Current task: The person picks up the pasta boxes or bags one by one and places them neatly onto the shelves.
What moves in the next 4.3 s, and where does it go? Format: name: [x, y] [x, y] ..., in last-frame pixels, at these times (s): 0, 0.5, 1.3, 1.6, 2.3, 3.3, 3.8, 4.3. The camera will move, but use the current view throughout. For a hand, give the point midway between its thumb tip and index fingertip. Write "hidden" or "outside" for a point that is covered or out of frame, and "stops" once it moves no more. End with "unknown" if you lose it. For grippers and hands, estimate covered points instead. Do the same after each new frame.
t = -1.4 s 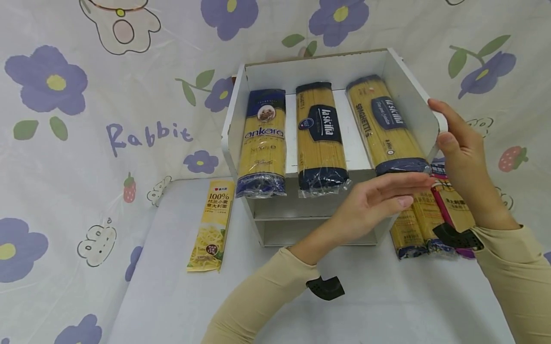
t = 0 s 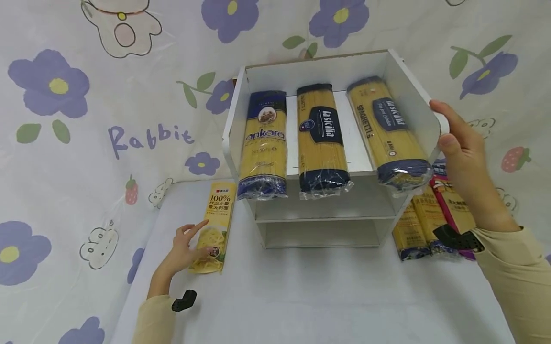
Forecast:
yellow 100% durum wheat pasta bag: [215, 225] [216, 225] [215, 230] [217, 230] [213, 226] [171, 160] hidden [287, 201]
left hand: [221, 228] [225, 234] [227, 235] [230, 236] [227, 237] [219, 213] [229, 227] [251, 238]

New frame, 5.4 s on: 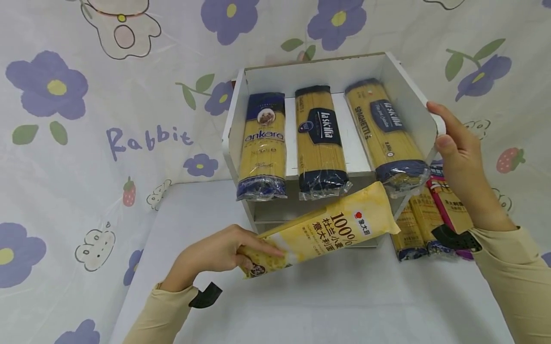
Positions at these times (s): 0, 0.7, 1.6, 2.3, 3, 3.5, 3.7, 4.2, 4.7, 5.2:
yellow 100% durum wheat pasta bag: [320, 233] [314, 232] [283, 222] [277, 217] stops
left hand: [270, 252] [277, 254] [282, 240] [286, 235] [282, 235] [278, 234] [280, 240] [281, 242] [280, 239] [277, 239]

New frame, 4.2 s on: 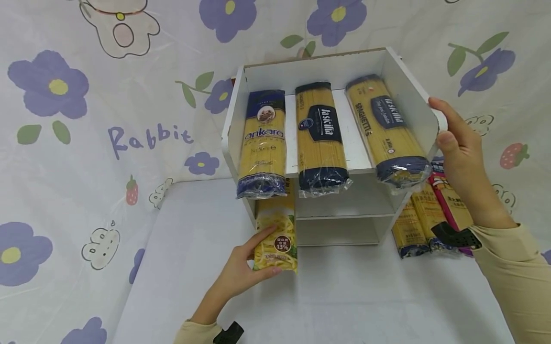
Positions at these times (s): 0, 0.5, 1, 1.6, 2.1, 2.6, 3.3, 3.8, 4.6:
yellow 100% durum wheat pasta bag: [276, 216] [276, 214] [277, 214] [277, 211] [276, 211] [277, 207] stops
left hand: [282, 240] [281, 237] [277, 237] [281, 242] [300, 260] [300, 250] [297, 240] [289, 261] [225, 146]

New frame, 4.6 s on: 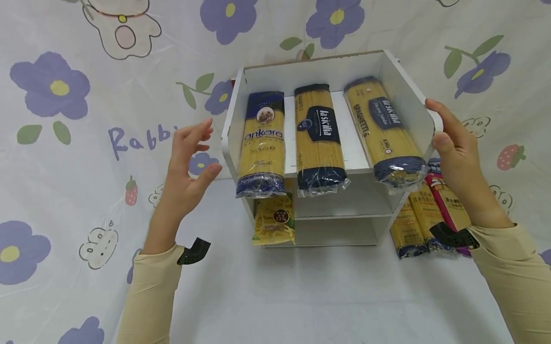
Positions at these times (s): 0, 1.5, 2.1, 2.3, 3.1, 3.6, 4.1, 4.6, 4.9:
pink and purple pasta bag: [451, 204] [451, 204] [454, 204] [454, 206] [454, 205] [467, 191] [485, 141] [485, 127] [472, 130]
left hand: [225, 146] [240, 144] stops
right hand: [419, 122] [459, 210] [449, 206] [444, 206] [442, 204] [451, 197] [466, 169] [466, 167] [458, 172]

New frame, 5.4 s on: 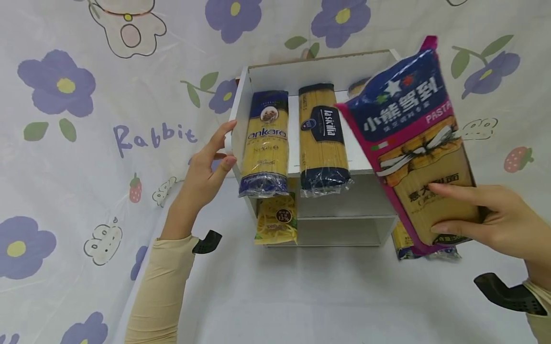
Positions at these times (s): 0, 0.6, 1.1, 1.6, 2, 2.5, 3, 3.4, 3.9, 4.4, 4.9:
pink and purple pasta bag: [416, 157] [331, 218] [310, 239] [314, 243] [316, 237] [323, 222] [330, 215] [330, 210] stops
right hand: [422, 207] [364, 232] [345, 240] [342, 245] [341, 242] [339, 230] [338, 220] [333, 216] [332, 211] stops

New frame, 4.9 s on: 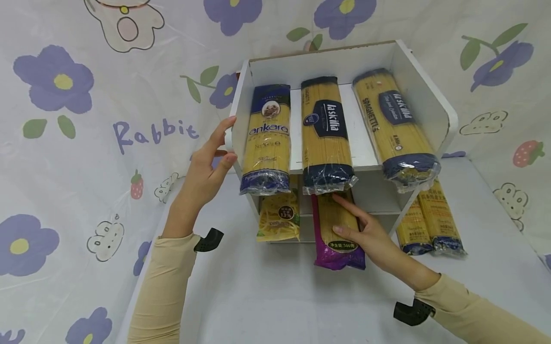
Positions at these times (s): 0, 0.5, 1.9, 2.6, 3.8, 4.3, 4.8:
right hand: [333, 208] [335, 214] [348, 237] [333, 254] [408, 245] [441, 197] [428, 216]

